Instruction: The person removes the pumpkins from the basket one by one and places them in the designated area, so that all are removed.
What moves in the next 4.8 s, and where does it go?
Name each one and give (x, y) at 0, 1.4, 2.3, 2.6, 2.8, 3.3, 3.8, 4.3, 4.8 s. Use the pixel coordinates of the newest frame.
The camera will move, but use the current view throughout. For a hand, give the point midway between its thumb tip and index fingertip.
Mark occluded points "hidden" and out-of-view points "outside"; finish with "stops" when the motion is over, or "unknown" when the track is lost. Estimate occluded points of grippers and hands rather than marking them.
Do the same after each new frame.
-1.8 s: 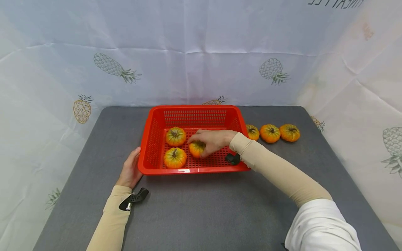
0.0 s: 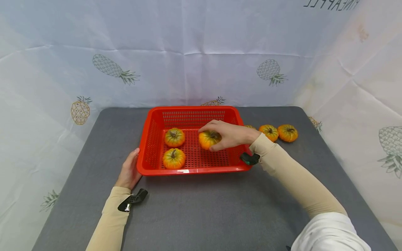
small orange pumpkin: (210, 139) (225, 135) (239, 133) (245, 132) (248, 132) (256, 134) (262, 136) (266, 139) (265, 143)
right hand: (204, 142) (219, 137) (234, 134) (239, 133) (242, 133) (250, 135) (258, 137) (262, 139) (261, 143)

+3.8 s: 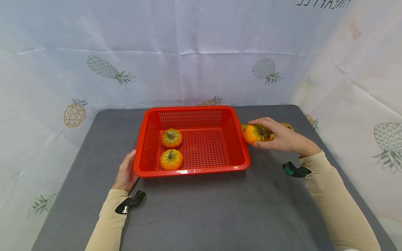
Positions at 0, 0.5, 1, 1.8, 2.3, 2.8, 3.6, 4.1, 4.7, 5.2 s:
small orange pumpkin: (257, 135) (261, 137) (260, 141) (256, 147) (254, 150) (253, 152) (252, 153) stops
right hand: (253, 135) (258, 138) (257, 142) (251, 148) (250, 150) (249, 152) (246, 153) (246, 153) (248, 152) (252, 143)

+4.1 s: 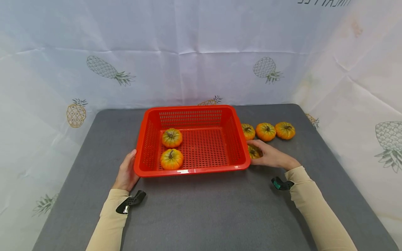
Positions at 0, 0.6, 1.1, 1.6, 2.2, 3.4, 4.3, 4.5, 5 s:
right hand: (246, 153) (249, 152) (252, 143) (249, 133) (235, 121) (190, 105) (165, 107) (162, 108) (158, 118)

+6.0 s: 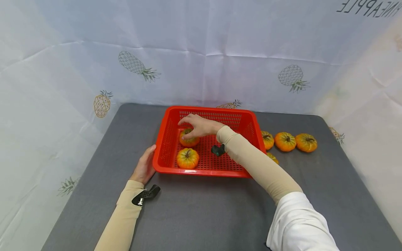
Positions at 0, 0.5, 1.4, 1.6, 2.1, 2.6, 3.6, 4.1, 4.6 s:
small orange pumpkin: (189, 138) (189, 137) (189, 138) (189, 137) (189, 138) (189, 138) (194, 138) (200, 136) (209, 131)
right hand: (179, 132) (180, 136) (180, 140) (180, 140) (180, 141) (181, 140) (186, 141) (193, 138) (202, 134)

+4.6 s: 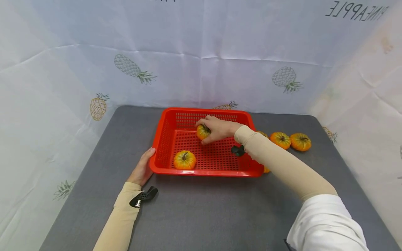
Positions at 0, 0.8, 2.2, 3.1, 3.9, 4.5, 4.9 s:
small orange pumpkin: (205, 132) (218, 123) (245, 117) (262, 119) (275, 126) (282, 130) (287, 134)
right hand: (198, 135) (210, 125) (237, 118) (255, 120) (269, 125) (276, 130) (281, 134)

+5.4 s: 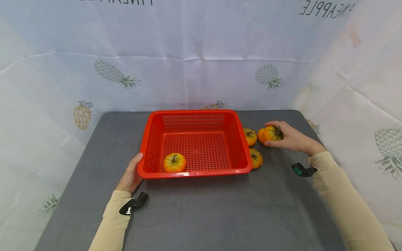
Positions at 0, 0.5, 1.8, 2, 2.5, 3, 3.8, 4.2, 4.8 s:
small orange pumpkin: (274, 135) (275, 140) (275, 152) (273, 153) stops
right hand: (267, 135) (269, 139) (269, 152) (268, 153) (266, 155) (265, 155) (266, 154) (269, 151) (268, 142)

